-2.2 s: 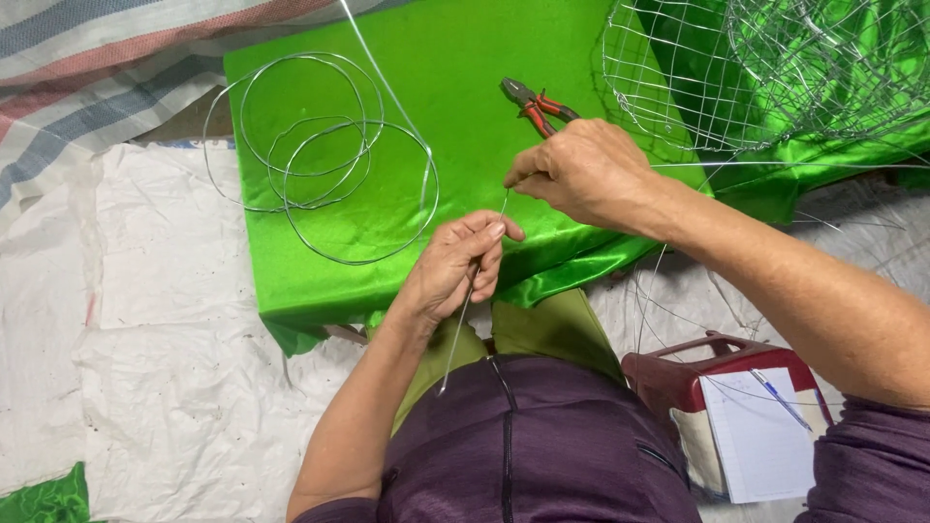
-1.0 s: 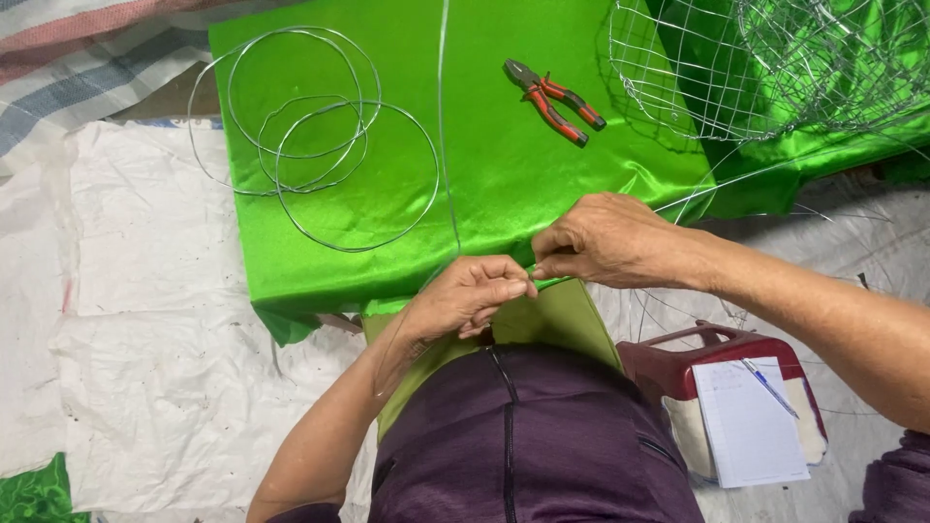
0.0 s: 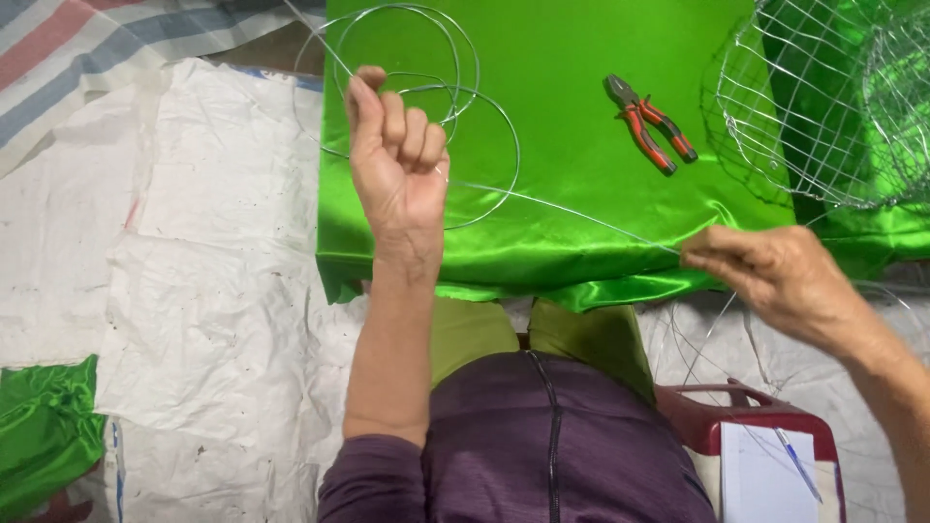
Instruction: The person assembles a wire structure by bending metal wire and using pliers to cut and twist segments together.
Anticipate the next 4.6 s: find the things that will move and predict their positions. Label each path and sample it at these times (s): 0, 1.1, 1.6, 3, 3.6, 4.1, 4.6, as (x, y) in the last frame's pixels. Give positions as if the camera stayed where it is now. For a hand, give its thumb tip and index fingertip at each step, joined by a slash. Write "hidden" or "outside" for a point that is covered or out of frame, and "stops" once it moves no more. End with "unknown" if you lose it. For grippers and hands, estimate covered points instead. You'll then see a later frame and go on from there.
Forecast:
long strand of metal wire: (552, 206) (550, 169) (554, 172) (610, 165) (599, 178) (590, 190) (575, 201)
left hand: (352, 91)/(372, 80) (437, 92)/(459, 80) (446, 99)/(463, 88) (593, 161)/(595, 174) (559, 152)/(588, 150) (554, 147)/(580, 149) (427, 102)/(447, 86)
right hand: (699, 264)/(683, 259) (570, 182)/(565, 179) (572, 179)/(568, 184) (623, 207)/(627, 155) (618, 222)/(611, 190) (618, 232)/(604, 203) (690, 254)/(687, 232)

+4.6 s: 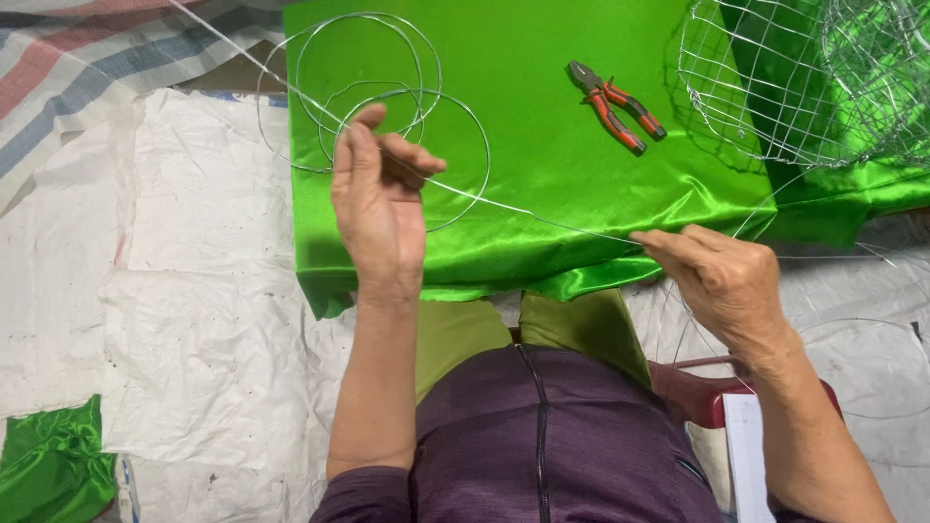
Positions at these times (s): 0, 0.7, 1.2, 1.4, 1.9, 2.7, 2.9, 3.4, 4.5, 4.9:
red-handled pliers: (612, 105) (612, 105) (612, 105) (612, 105) (612, 105) (612, 105) (612, 105) (590, 97) (566, 270) (570, 269)
long strand of metal wire: (523, 212) (558, 229) (517, 246) (545, 233) (520, 244) (567, 236) (552, 234) (532, 224) (527, 239) (534, 246)
left hand: (361, 134)/(379, 115) (291, 175)/(299, 164) (213, 221)/(220, 215) (222, 211)/(229, 202) (177, 275)/(186, 261) (545, 250)/(558, 243) (542, 246)/(553, 244) (521, 236)/(528, 233) (511, 255)/(524, 251) (518, 257)/(530, 254)
right hand: (646, 249)/(640, 228) (758, 255)/(772, 257) (765, 247)/(792, 254) (852, 246)/(858, 238) (742, 236)/(742, 225) (616, 215)/(613, 204) (652, 176)/(658, 181) (603, 133)/(617, 103) (567, 299)/(564, 307) (575, 294)/(580, 293)

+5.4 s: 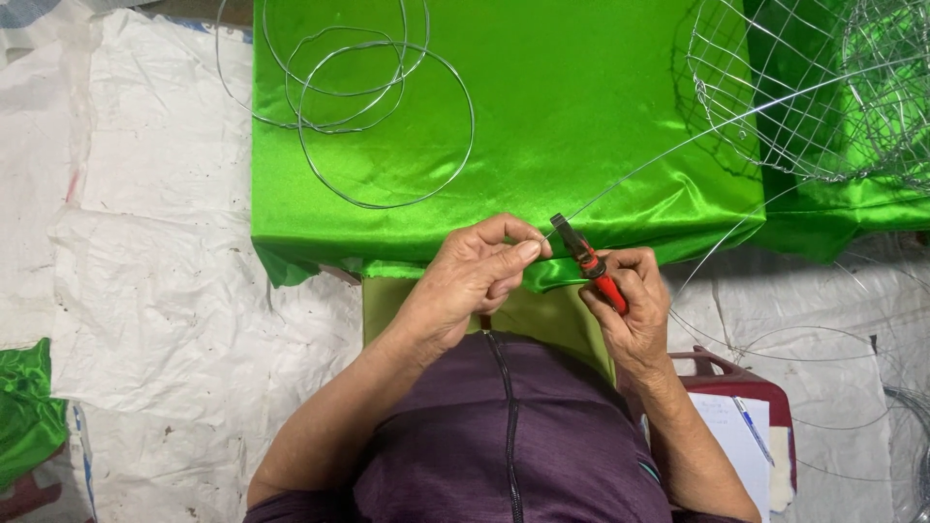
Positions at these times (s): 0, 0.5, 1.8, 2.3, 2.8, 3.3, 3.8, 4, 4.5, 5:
red-handled pliers: (590, 264) (582, 272) (606, 264) (606, 269) (608, 284) (603, 278) (597, 279) (596, 279) (598, 279) (646, 274)
long strand of metal wire: (549, 234) (545, 235) (566, 237) (564, 241) (564, 260) (560, 238) (555, 243) (554, 244) (551, 244) (591, 245)
left hand: (540, 242)/(545, 240) (532, 245)/(540, 243) (548, 252)/(558, 248) (550, 252)/(559, 250) (550, 268)/(557, 265) (543, 253)/(554, 246) (541, 252)/(553, 248) (542, 253)/(553, 249) (533, 254)/(547, 254) (576, 254)/(573, 269)
right hand: (583, 287)/(594, 283) (570, 297)/(581, 256) (590, 286)/(613, 237) (591, 291)/(613, 243) (594, 301)/(606, 260) (595, 309)/(585, 261) (592, 310)/(593, 256) (588, 308)/(592, 254) (597, 298)/(602, 252) (629, 295)/(635, 265)

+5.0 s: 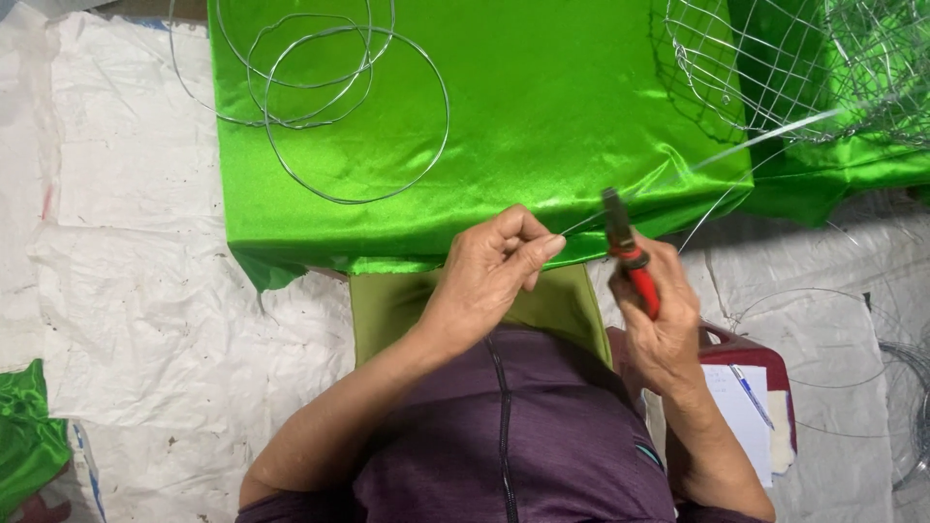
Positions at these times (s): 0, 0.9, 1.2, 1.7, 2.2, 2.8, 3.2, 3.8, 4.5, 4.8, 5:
red-handled pliers: (629, 254) outside (700, 278) (634, 276) (629, 277) (664, 257) (712, 241) (637, 273) (625, 276) (625, 276) (635, 271)
long strand of metal wire: (570, 228) (558, 236) (591, 231) (605, 218) (597, 210) (599, 241) (588, 240) (602, 216) (592, 223) (593, 218) (597, 215)
left hand: (555, 239)/(554, 254) (540, 248)/(544, 252) (572, 244)/(582, 248) (589, 230)/(598, 239) (585, 220)/(596, 226) (580, 248)/(588, 254) (567, 251)/(577, 251) (591, 227)/(598, 227) (577, 228)/(587, 234) (579, 225)/(583, 228) (581, 223)/(587, 219)
right hand: (615, 275)/(619, 245) (908, 282)/(921, 248) (682, 315)/(686, 268) (626, 310)/(617, 271) (623, 308)/(612, 279) (657, 290)/(652, 260) (692, 279)/(696, 247) (626, 309)/(621, 272) (621, 307)/(620, 273) (620, 310)/(615, 281) (627, 305)/(618, 286)

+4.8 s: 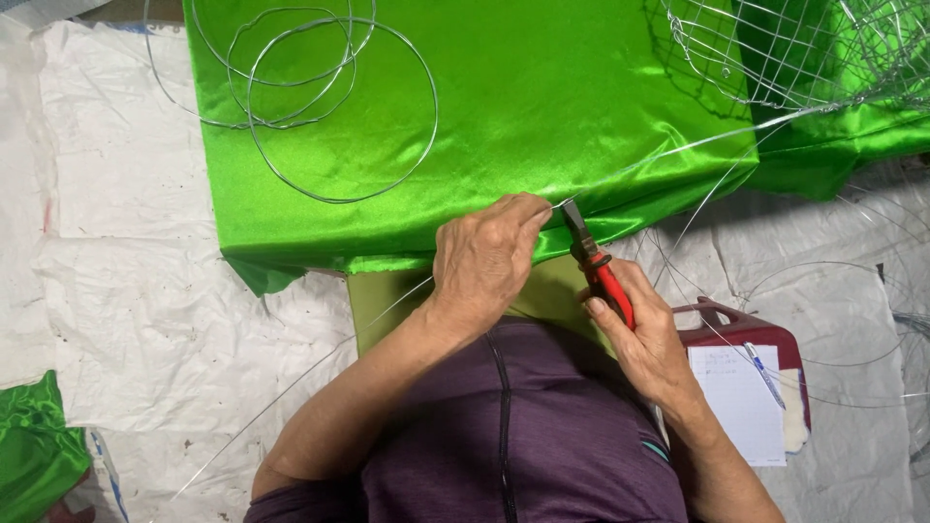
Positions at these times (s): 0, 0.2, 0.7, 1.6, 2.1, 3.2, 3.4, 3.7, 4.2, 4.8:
red-handled pliers: (596, 261) (606, 257) (596, 257) (592, 259) (628, 246) (565, 276) (564, 272) (564, 278) (565, 287) (564, 288)
long strand of metal wire: (558, 205) (561, 201) (556, 200) (555, 202) (574, 195) (515, 234) (519, 235) stops
left hand: (539, 214)/(546, 216) (541, 211)/(549, 207) (524, 218)/(540, 213) (520, 230)/(548, 213) (552, 204)/(561, 205) (490, 241)/(510, 240) (496, 243)/(514, 244) (502, 250)/(517, 249) (501, 257)/(514, 259) (505, 252)/(519, 250)
right hand: (592, 297)/(587, 267) (599, 292)/(590, 273) (593, 294)/(594, 253) (585, 293)/(576, 282) (619, 284)/(610, 265) (563, 306)/(568, 252) (559, 301)/(565, 250) (557, 304)/(563, 254) (565, 320)/(558, 272) (560, 314)/(561, 261)

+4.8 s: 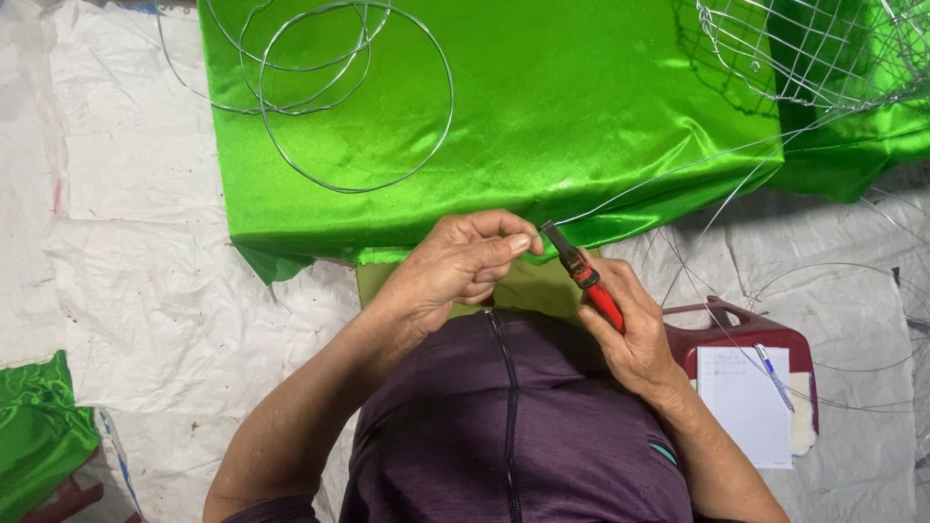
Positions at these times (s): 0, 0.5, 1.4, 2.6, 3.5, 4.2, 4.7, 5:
red-handled pliers: (584, 278) (583, 271) (587, 264) (598, 243) (587, 228) (544, 57) (557, 67) (557, 67)
long strand of metal wire: (542, 230) (543, 227) (547, 242) (559, 204) (501, 195) (432, 165) (444, 188) (482, 228)
left hand: (526, 239)/(541, 238) (523, 236)/(537, 235) (526, 252)/(540, 254) (537, 215)/(552, 216) (464, 212)/(477, 215) (391, 200)/(399, 181) (385, 223)/(399, 215) (360, 285)/(368, 269)
right hand: (580, 304)/(583, 250) (578, 303)/(577, 250) (580, 289)/(585, 235) (587, 264)/(595, 223) (592, 270)/(574, 241) (554, 95)/(565, 42) (542, 219)/(529, 200) (576, 199)/(549, 203)

